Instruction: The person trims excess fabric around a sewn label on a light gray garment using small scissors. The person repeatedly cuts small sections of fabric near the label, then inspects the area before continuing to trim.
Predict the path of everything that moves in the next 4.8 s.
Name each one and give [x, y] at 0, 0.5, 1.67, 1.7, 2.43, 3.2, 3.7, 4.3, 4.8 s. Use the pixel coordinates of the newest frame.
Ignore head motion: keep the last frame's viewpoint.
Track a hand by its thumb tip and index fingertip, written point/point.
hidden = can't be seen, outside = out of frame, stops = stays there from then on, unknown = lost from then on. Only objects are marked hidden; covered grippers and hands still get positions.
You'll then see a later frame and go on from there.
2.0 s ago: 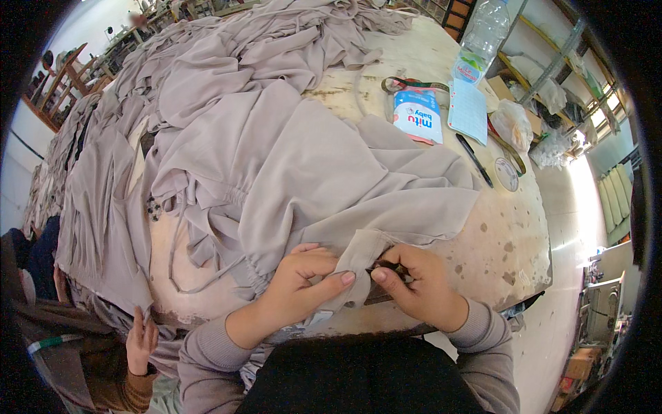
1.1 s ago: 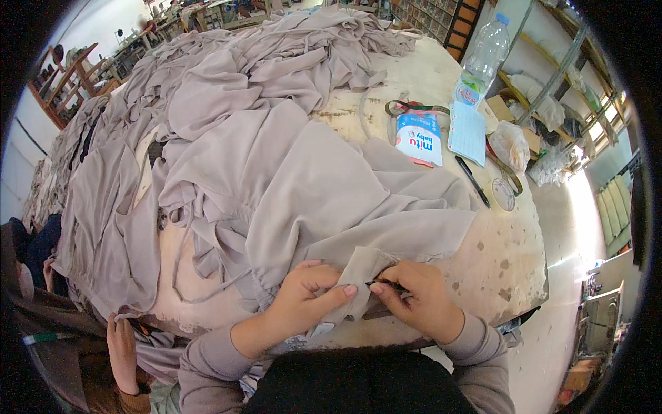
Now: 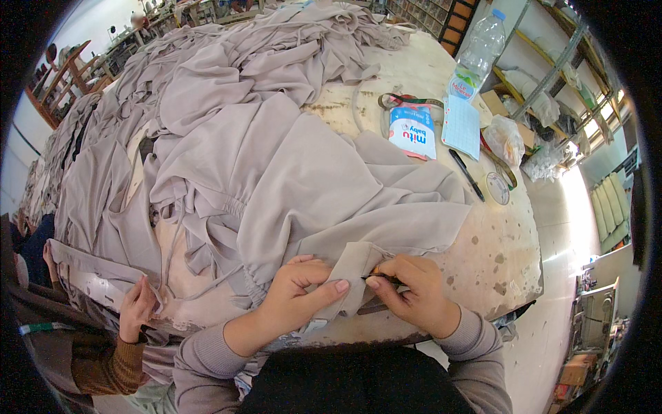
light gray garment with white label: [310, 207] [309, 207] [310, 214] [310, 214] [320, 200] [315, 209] [304, 206] [307, 203] [326, 200]
small thread-snip scissors: [385, 279] [385, 304] [422, 309] [422, 309] [467, 219] [492, 217] [477, 200] [483, 194] [519, 185]
left hand: [345, 288]/[344, 294] [353, 285]/[350, 291] [322, 313]/[326, 326] [323, 310]/[326, 323] [314, 267]/[318, 263] [319, 259]/[312, 263] outside/[459, 371] outside [298, 221]/[306, 203]
right hand: [367, 285]/[378, 277] [361, 302]/[361, 285] [388, 297]/[412, 302] [387, 293]/[408, 296] [443, 213]/[433, 203] [478, 202]/[469, 187] [462, 184]/[453, 178] [468, 181]/[460, 176] [505, 176]/[518, 167]

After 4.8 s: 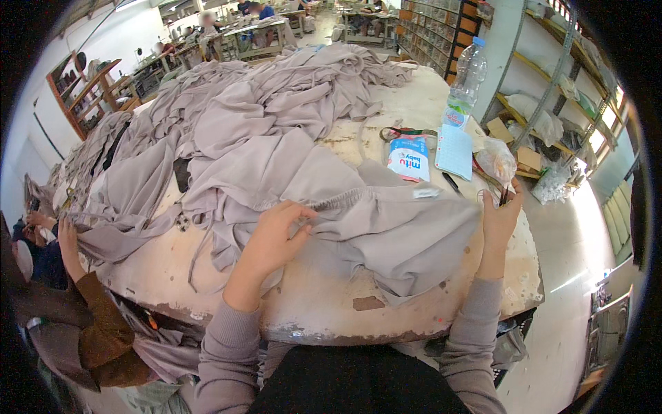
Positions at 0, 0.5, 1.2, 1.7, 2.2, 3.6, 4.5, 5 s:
light gray garment with white label: [331, 212] [325, 213] [330, 219] [323, 223] [332, 217] [347, 233] [354, 233] [349, 238]
small thread-snip scissors: [504, 195] [438, 204] [504, 201] [515, 202] hidden [412, 235] [444, 217] [456, 211]
left hand: [308, 226]/[314, 212] [295, 222]/[287, 215] [262, 220]/[252, 223] [265, 219]/[259, 222] [256, 226]/[262, 218] [288, 256]/[292, 252] [275, 212]/[266, 232] [290, 223]/[276, 242]
right hand: [489, 188]/[502, 179] [426, 214]/[422, 196] [490, 204]/[489, 187] [503, 199]/[505, 188] [485, 210]/[486, 201] [395, 242]/[396, 237] [425, 217]/[425, 222] [439, 210]/[438, 212]

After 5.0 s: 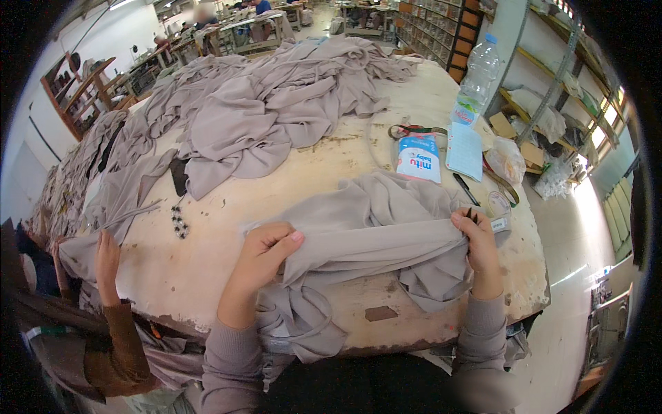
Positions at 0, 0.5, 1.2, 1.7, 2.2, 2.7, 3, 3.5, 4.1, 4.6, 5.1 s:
light gray garment with white label: [362, 248] [355, 248] [362, 239] [357, 238] [357, 238] [356, 241] [358, 240] [357, 237] stops
small thread-snip scissors: [472, 217] [476, 213] [398, 277] [399, 281] [395, 284] [397, 286] [398, 284] [405, 277] [389, 291] stops
left hand: [299, 233]/[283, 253] [307, 237]/[299, 251] [358, 266]/[367, 276] [358, 273]/[362, 280] [362, 279]/[352, 284] [358, 273]/[356, 291] [356, 270]/[366, 288] [359, 281]/[363, 283] [356, 274]/[363, 278] stops
right hand: [454, 216]/[452, 218] [460, 215]/[457, 216] [375, 280]/[388, 282] [371, 288]/[383, 290] [365, 291]/[374, 287] [365, 299]/[376, 293] [365, 300]/[382, 294] [382, 281]/[390, 274] [376, 299]/[382, 287] stops

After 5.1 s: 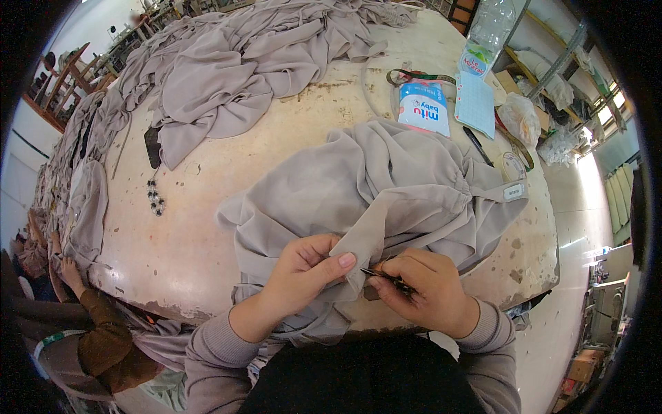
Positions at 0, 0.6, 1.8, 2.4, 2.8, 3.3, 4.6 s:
small thread-snip scissors: [390, 277] [390, 277] [378, 271] [400, 269] [389, 271] [389, 271] [400, 281]
left hand: [350, 255]/[362, 256] [351, 255]/[363, 258] [352, 253]/[372, 256] [352, 254]/[370, 253] [348, 256]/[362, 253] [348, 256]/[363, 255] [359, 265]/[358, 269]
right hand: [376, 285]/[383, 273] [376, 283]/[383, 272] [378, 276]/[374, 274] [385, 278]/[386, 274] [377, 277]/[385, 266] [379, 274]/[387, 266] [373, 276]/[381, 256]

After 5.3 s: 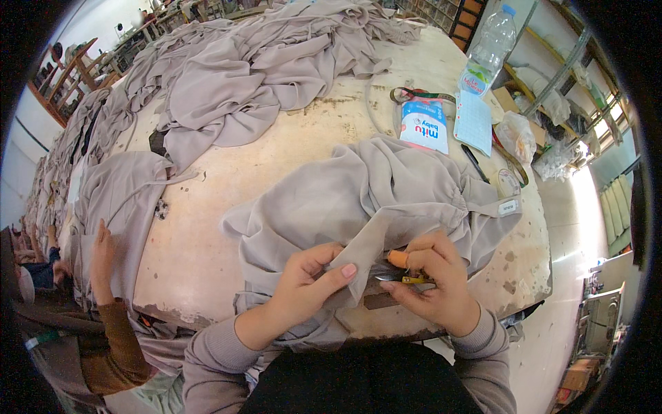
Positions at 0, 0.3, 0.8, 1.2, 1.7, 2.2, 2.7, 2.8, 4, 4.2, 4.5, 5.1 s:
light gray garment with white label: [357, 217] [360, 217] [362, 215] [361, 217] [361, 216] [360, 217] [361, 220] [362, 220] [361, 216] [362, 220] [363, 234] [362, 227]
small thread-snip scissors: [404, 280] [395, 277] [422, 272] [418, 284] [430, 266] [394, 278] [415, 279] [421, 274] [420, 268] [426, 234] [443, 230] [426, 249]
left hand: [353, 266]/[361, 268] [353, 268]/[362, 269] [357, 272]/[365, 273] [359, 272]/[369, 274] [358, 276]/[364, 274] [350, 271]/[366, 265] [353, 278]/[370, 271] [353, 277]/[370, 271] [338, 274]/[361, 260] [319, 268]/[337, 261] [297, 246]/[300, 247] [362, 275]/[362, 252]
right hand: [389, 284]/[404, 261] [386, 289]/[392, 269] [384, 286]/[394, 269] [389, 283]/[399, 271] [411, 277]/[409, 269] [383, 289]/[399, 280] [388, 284]/[404, 269] [392, 279]/[409, 262] [394, 273]/[412, 247] [405, 231]/[417, 215] [421, 234]/[422, 241] [399, 252]/[403, 257]

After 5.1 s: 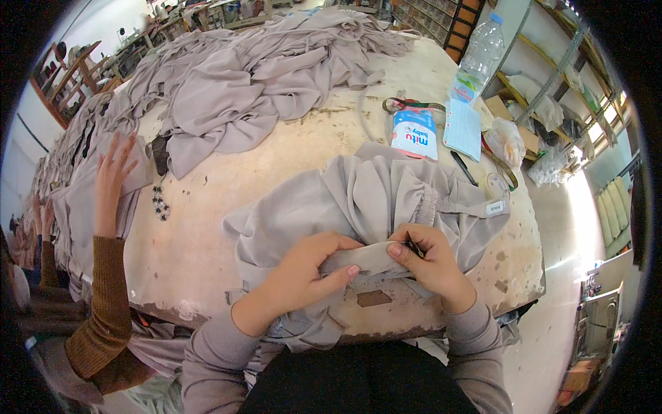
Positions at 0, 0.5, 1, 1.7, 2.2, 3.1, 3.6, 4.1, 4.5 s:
small thread-snip scissors: [415, 246] [424, 256] [409, 266] [395, 263] [421, 256] [396, 286] [416, 261] [429, 245] [429, 234]
left hand: [354, 270]/[355, 249] [349, 255]/[356, 251] [350, 260]/[353, 256] [343, 259]/[347, 256] [350, 260]/[338, 254] [353, 266]/[340, 259] [352, 263]/[340, 257] [342, 251]/[345, 250] [338, 253]/[339, 249]
right hand: [389, 249]/[393, 255] [393, 252]/[399, 233] [381, 272]/[387, 263] [381, 258]/[391, 250] [392, 249]/[401, 240] [373, 280]/[379, 268] [388, 266]/[393, 256] [405, 241]/[405, 225] [406, 238]/[403, 217]

